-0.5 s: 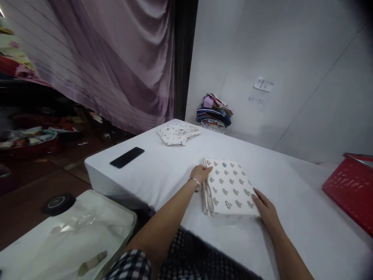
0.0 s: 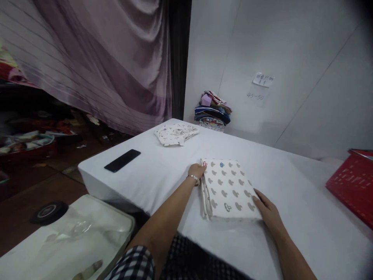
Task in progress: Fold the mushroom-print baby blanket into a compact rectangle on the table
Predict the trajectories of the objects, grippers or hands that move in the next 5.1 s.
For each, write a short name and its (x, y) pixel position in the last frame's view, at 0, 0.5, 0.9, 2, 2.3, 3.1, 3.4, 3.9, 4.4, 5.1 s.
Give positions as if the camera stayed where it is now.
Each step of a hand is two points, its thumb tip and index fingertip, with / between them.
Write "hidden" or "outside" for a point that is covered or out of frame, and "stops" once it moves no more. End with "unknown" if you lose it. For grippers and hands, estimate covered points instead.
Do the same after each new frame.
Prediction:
left hand: (206, 166)/(203, 172) (206, 161)/(204, 170) (216, 189)/(207, 194) (210, 179)/(204, 183) (211, 178)/(206, 181) (205, 166)/(203, 171) (205, 161)/(202, 165) (213, 181)/(202, 186) (209, 193)/(203, 196) (220, 211)/(221, 208)

